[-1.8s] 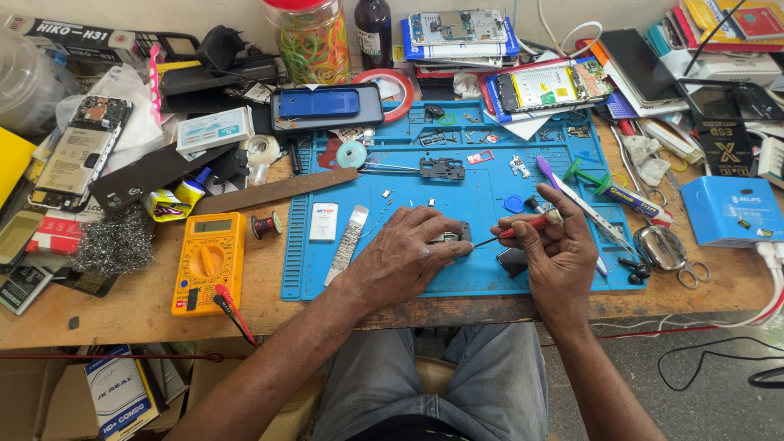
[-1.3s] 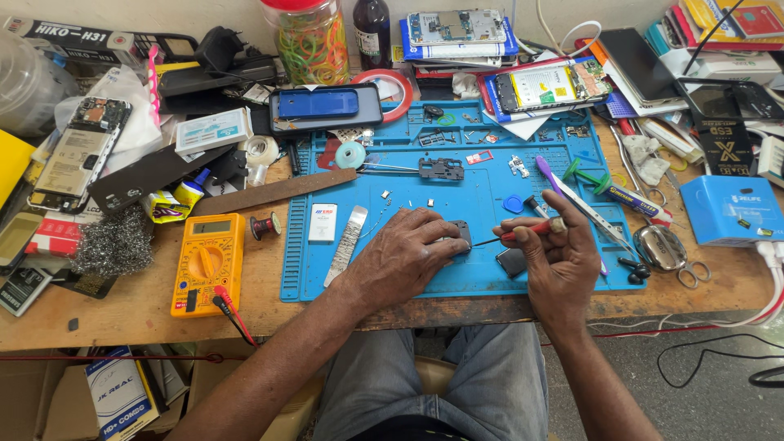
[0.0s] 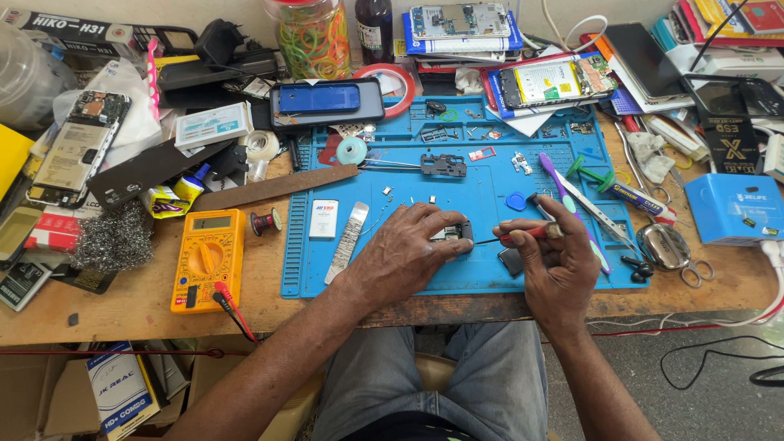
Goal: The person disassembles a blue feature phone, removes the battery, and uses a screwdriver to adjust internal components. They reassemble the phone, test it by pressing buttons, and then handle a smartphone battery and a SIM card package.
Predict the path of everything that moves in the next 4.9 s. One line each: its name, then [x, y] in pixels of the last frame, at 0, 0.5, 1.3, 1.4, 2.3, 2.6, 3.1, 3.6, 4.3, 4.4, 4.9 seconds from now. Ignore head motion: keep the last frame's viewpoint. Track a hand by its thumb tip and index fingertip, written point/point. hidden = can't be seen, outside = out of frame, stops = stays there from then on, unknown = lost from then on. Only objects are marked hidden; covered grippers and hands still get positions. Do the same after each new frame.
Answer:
blue feature phone: [446, 235] [445, 236] [446, 225] [446, 225] [436, 226] [437, 224] [435, 219] [409, 223] [443, 209] [446, 209] [452, 211]
red-handled screwdriver: [524, 233] [521, 235] [486, 229] [484, 230] [478, 228] [481, 227] [499, 222] [512, 218] [509, 224] stops
black phone battery: [511, 262] [511, 262] [511, 262] [511, 262] [511, 262] [511, 262] [511, 262] [515, 249] [475, 225] [460, 227] [452, 235]
left hand: [448, 256]/[470, 246] [452, 262]/[466, 232] [455, 247]/[460, 210] [454, 248]/[459, 209] [431, 249]/[435, 201] [431, 248]/[435, 200] [430, 241]/[434, 194] [403, 250]/[412, 195] [450, 193]/[457, 163] [450, 187]/[455, 168] [454, 184]/[464, 168]
right hand: [518, 233]/[542, 200] [513, 238]/[536, 201] [479, 226]/[475, 187] [483, 219]/[488, 175] [484, 222]/[481, 179] [483, 221]/[483, 176] [484, 214]/[491, 168] [511, 246]/[506, 218] [495, 225]/[491, 198] [480, 219]/[471, 197] [465, 219]/[452, 211]

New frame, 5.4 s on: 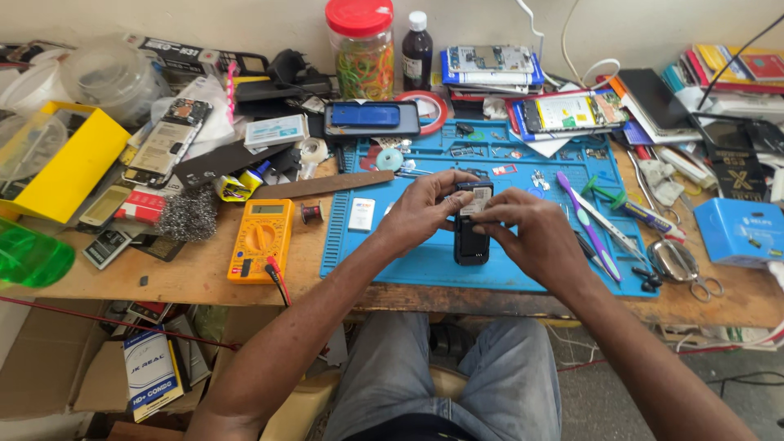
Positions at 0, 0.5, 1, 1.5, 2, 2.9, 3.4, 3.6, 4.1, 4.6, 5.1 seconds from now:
blue feature phone: [473, 222] [471, 222] [458, 226] [356, 216] [396, 200] [432, 211] [433, 222] [438, 223] [451, 226] [451, 229] [431, 227]
black phone battery: [473, 238] [471, 237] [459, 239] [363, 228] [402, 209] hidden hidden hidden hidden hidden hidden
blue phone back cover: [365, 115] [365, 115] [365, 115] [365, 116] [427, 172] [434, 214] [435, 223] [439, 224] [451, 227] [452, 240] hidden
left hand: [472, 195]/[481, 186] [469, 196]/[479, 185] [457, 234]/[449, 189] [355, 212]/[341, 186] [372, 201]/[370, 177] [429, 214]/[421, 189] [421, 196]/[422, 180] [415, 192]/[419, 176] [434, 218]/[436, 208] [424, 228]/[429, 215] [415, 203]/[412, 179]
right hand: [480, 229]/[478, 217] [485, 242]/[476, 217] [509, 206]/[497, 186] [398, 128]/[395, 125] [474, 172]/[461, 182] [452, 236]/[458, 209] [456, 242]/[461, 220] [468, 241]/[475, 199] [479, 242]/[474, 216] [470, 254]/[475, 221] [469, 252]/[460, 223]

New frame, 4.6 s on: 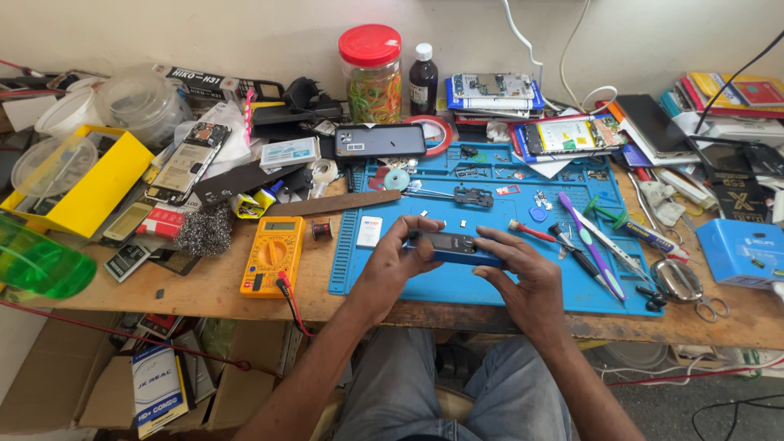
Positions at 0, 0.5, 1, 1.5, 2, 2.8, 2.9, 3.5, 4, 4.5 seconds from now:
blue feature phone: [456, 247] [436, 245] [456, 248] [589, 229] [588, 241] [589, 249] [586, 249] [558, 241] [479, 135] [477, 154]
left hand: [429, 246]/[435, 233] [421, 222]/[418, 198] [445, 217]/[450, 187] [320, 221]/[319, 204] [366, 244]/[378, 217] [392, 283]/[391, 255] [385, 284]/[384, 258] [448, 288]/[438, 212] [482, 191]/[468, 85] [476, 204]/[462, 108]
right hand: [475, 272]/[479, 239] [474, 269]/[465, 241] [478, 266]/[462, 254] [598, 255]/[586, 246] [593, 266]/[583, 253] [595, 272]/[585, 253] [593, 271]/[583, 253] [570, 260]/[556, 244] [494, 154]/[480, 145] [491, 171]/[477, 162]

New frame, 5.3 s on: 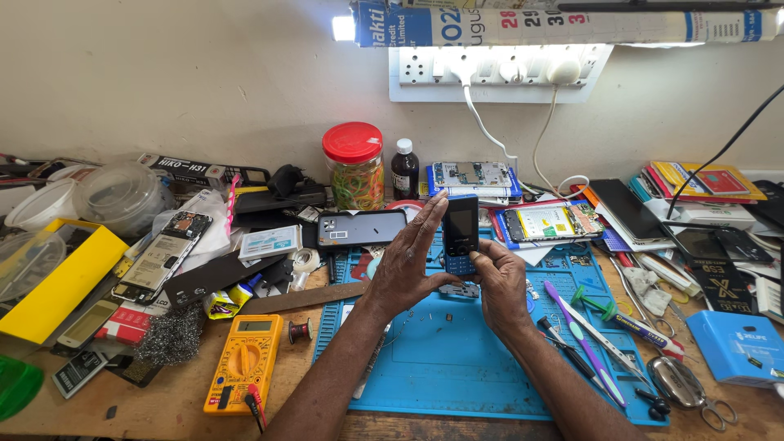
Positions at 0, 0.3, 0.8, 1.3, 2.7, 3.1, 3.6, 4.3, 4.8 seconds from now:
blue feature phone: [461, 235] [459, 236] [457, 235] [446, 240] [453, 245] [451, 248] stops
left hand: [464, 290]/[444, 204] [464, 290]/[443, 203] [461, 286]/[439, 198] [436, 234]/[436, 219] [443, 241]/[439, 222] [439, 238]/[443, 222] [438, 245]/[442, 229] stops
right hand: [475, 253]/[462, 244] [474, 254]/[462, 245] [474, 247]/[458, 235] [466, 251]/[448, 238] [465, 263]/[454, 249] [462, 263]/[451, 252] [461, 270]/[450, 260] stops

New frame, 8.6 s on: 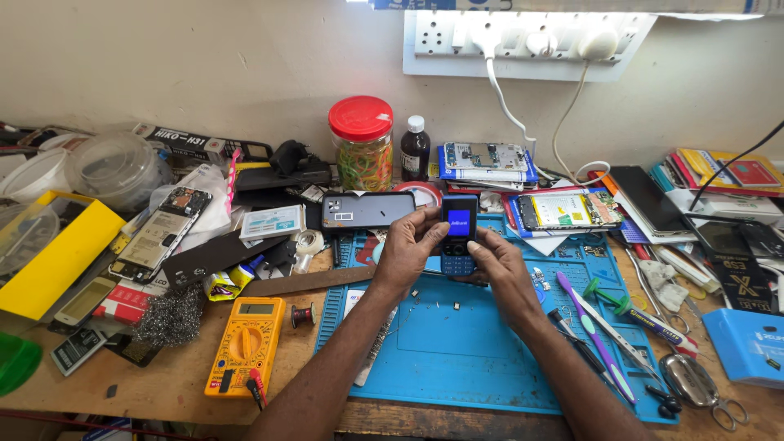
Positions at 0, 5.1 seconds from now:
silver component packaging strip: [376, 347] [361, 320]
left hand: [449, 224]/[452, 207] [370, 327]/[370, 305]
right hand: [473, 242]/[457, 231] [649, 431]/[654, 411]

